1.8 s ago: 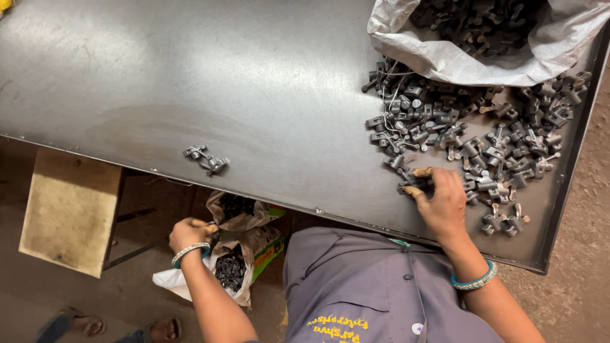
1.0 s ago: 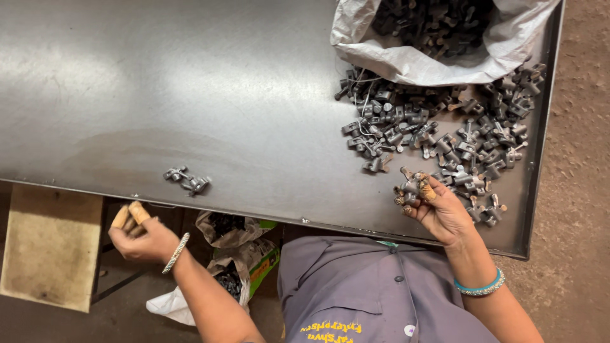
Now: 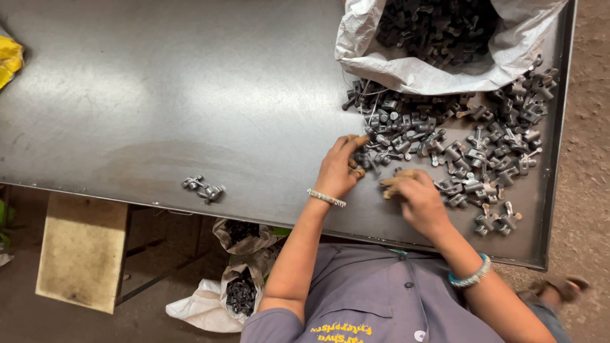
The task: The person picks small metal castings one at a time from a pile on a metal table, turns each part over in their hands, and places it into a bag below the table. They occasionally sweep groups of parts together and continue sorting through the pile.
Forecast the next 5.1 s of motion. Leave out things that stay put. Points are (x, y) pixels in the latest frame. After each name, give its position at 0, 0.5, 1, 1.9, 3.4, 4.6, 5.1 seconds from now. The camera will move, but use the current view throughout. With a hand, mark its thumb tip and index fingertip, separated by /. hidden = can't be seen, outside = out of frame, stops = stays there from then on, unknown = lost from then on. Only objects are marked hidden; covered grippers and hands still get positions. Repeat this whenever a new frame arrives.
small grey metal casting: (393, 183) (410, 192) (409, 190) hidden hidden hidden hidden
small grey metal casting: hidden (396, 168) (396, 168) (401, 188) hidden hidden hidden
small grey metal casting: hidden hidden hidden (400, 149) (400, 149) (402, 185) hidden
small grey metal casting: hidden hidden hidden (373, 172) (389, 196) stops
left hand: (361, 174)/(366, 137) (387, 199)/(384, 176) (387, 195)/(386, 190) (366, 199)/(362, 170) (375, 195)/(375, 174) (386, 191)/(385, 184) (374, 179)/(372, 168)
right hand: (404, 199)/(393, 190) (433, 198)/(437, 183) (432, 188)/(421, 184) (400, 199)/(403, 185) (411, 175)/(412, 163) (412, 188)/(413, 180) (409, 152)/(421, 129)

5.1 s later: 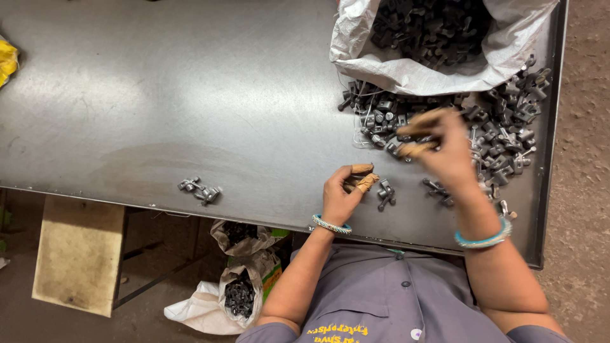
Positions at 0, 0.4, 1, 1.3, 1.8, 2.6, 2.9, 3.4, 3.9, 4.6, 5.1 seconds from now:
small grey metal casting: (396, 149) (401, 165) (402, 181) (402, 176) (395, 184) hidden hidden hidden hidden hidden hidden
small grey metal casting: hidden hidden hidden hidden hidden hidden hidden hidden hidden (373, 205) (381, 190)
left hand: (371, 179)/(368, 168) (366, 186)/(367, 162) (382, 189)/(383, 174) (386, 179)/(386, 168) (377, 186)/(381, 175) (369, 153)/(367, 131) (377, 178)/(382, 168) (373, 127)/(348, 109) (356, 87)/(354, 77) (288, 46)/(284, 32) (282, 126)/(269, 110)
right hand: (405, 152)/(417, 129) (405, 175)/(413, 162) (423, 180)/(421, 173) (416, 187)/(418, 174) (408, 193)/(419, 177) (399, 200)/(391, 183) (405, 197)/(404, 182) (413, 165)/(415, 148) (369, 148)/(374, 112) (418, 208)/(398, 196) (391, 206)/(387, 197)

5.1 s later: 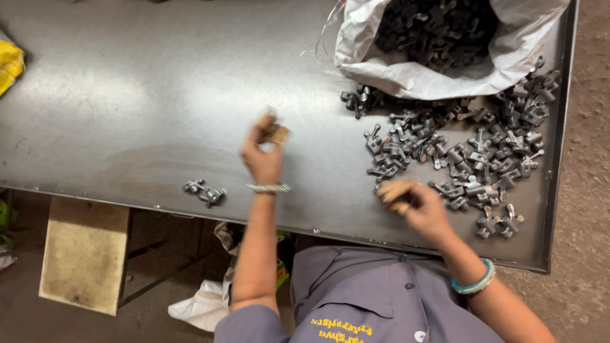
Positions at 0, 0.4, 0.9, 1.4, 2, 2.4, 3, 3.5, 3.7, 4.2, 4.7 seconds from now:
small grey metal casting: (385, 191) (403, 192) (396, 202) hidden hidden hidden hidden hidden hidden hidden hidden
small grey metal casting: (416, 189) (417, 188) (419, 188) (402, 198) (401, 191) hidden hidden hidden hidden hidden hidden
small grey metal casting: hidden hidden hidden hidden hidden (380, 167) (397, 181) (404, 184) (397, 187) hidden hidden
small grey metal casting: hidden hidden hidden hidden hidden hidden (389, 164) (389, 164) (389, 164) (383, 167) (408, 168)
left hand: (286, 127)/(272, 111) (384, 199)/(387, 180) (387, 194)/(385, 189) (379, 161)/(376, 144) (387, 188)/(387, 174) (368, 185)/(360, 158) (376, 187)/(372, 166) (388, 189)/(388, 180) (384, 194)/(384, 186) (354, 175)/(357, 165) (379, 188)/(380, 166)
right hand: (395, 208)/(391, 199) (425, 195)/(426, 182) (419, 205)/(419, 194) (409, 206)/(409, 188) (409, 195)/(401, 186) (397, 159)/(398, 129) (409, 189)/(410, 166) (416, 186)/(416, 181) (412, 186)/(413, 180) (386, 173)/(378, 157) (424, 162)/(429, 150)

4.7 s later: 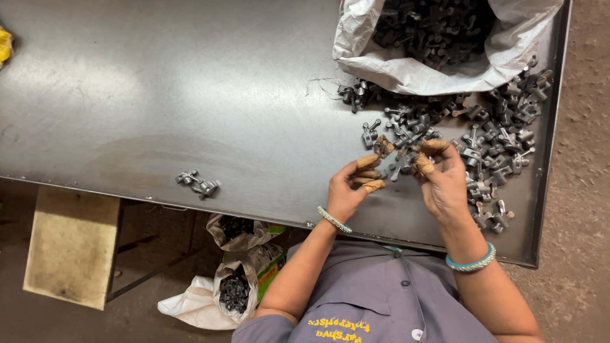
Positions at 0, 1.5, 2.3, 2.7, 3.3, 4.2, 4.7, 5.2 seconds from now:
small grey metal casting: hidden (375, 177) (403, 201) hidden hidden hidden hidden hidden
small grey metal casting: (370, 134) (370, 134) (373, 179) (374, 180) (374, 180) (410, 186) hidden hidden
crumpled brown scrap: (383, 146) (383, 146) (383, 146) (386, 160) hidden hidden hidden hidden
small grey metal casting: hidden hidden hidden (360, 151) (359, 150) (371, 168) (375, 169) (396, 177)
small grey metal casting: hidden hidden hidden (350, 162) (350, 163) (358, 173) (361, 175) (372, 180)
left hand: (374, 183)/(375, 161) (368, 119)/(366, 87) (364, 163)/(366, 137) (361, 172)/(355, 139) (250, 119)/(228, 112) (367, 184)/(370, 161) (356, 188)/(356, 158) (370, 189)/(365, 164)
right hand: (419, 158)/(424, 147) (376, 187)/(383, 170) (404, 193)/(402, 181) (396, 175)/(389, 155) (518, 196)/(532, 178) (429, 185)/(416, 180) (391, 164)/(391, 142) (397, 191)/(403, 167)

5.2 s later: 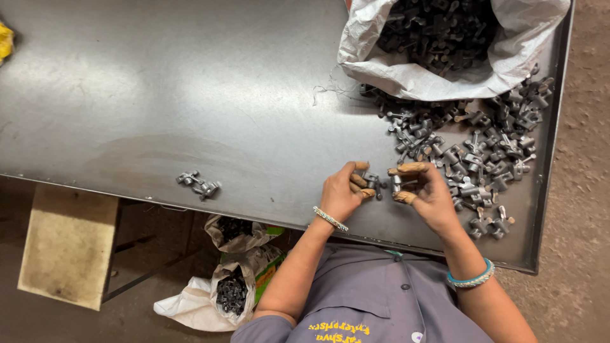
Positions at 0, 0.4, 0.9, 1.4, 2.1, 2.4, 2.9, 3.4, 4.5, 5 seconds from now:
small grey metal casting: (373, 183) (378, 182) (384, 181) (290, 188) hidden hidden hidden hidden hidden hidden
small grey metal casting: hidden hidden hidden (396, 176) (419, 156) (414, 172) (397, 183) (396, 186) hidden hidden
small grey metal casting: hidden hidden hidden hidden hidden hidden hidden hidden (411, 198) (430, 194)
small grey metal casting: hidden hidden hidden hidden hidden hidden hidden hidden (383, 188) (401, 186)
left hand: (370, 192)/(366, 167) (382, 190)/(385, 180) (379, 192)/(376, 185) (284, 189)/(278, 192) (197, 234)/(192, 237) (193, 215)/(188, 215) (364, 177)/(363, 153) (383, 181)/(384, 168) (365, 205)/(380, 152) (406, 208)/(396, 154)
right hand: (398, 195)/(404, 171) (408, 186)/(406, 179) (399, 185)/(401, 177) (403, 177)/(389, 171) (434, 173)/(426, 157) (418, 183)/(417, 169) (410, 190)/(413, 176) (408, 184)/(404, 178) (400, 209)/(424, 191) (423, 203)/(429, 187)

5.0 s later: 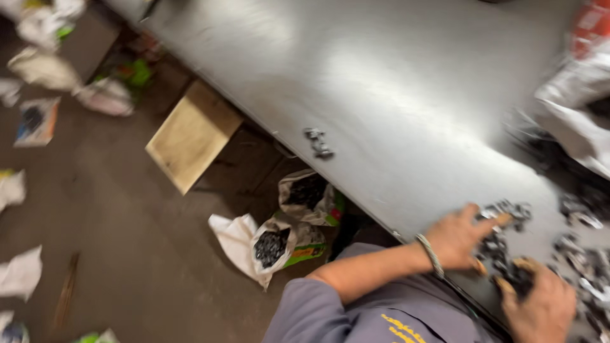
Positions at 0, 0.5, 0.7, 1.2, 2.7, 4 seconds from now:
small grey metal casting: (518, 277) (536, 274) (527, 267) (496, 259) hidden hidden
small grey metal casting: (494, 250) (500, 230) (495, 241) hidden (478, 256) hidden
small grey metal casting: hidden hidden (490, 214) (491, 215) (487, 214) (481, 240)
left hand: (484, 273)/(509, 216) (491, 250)/(510, 204) (486, 230)/(495, 204) (481, 244)/(493, 231) (461, 232)/(496, 217) (458, 231)/(474, 211)
right hand: (503, 281)/(521, 270) (509, 270)/(543, 272) (494, 261)/(535, 262) (515, 274)/(505, 262) (475, 265)/(496, 253) (489, 254)/(501, 246)

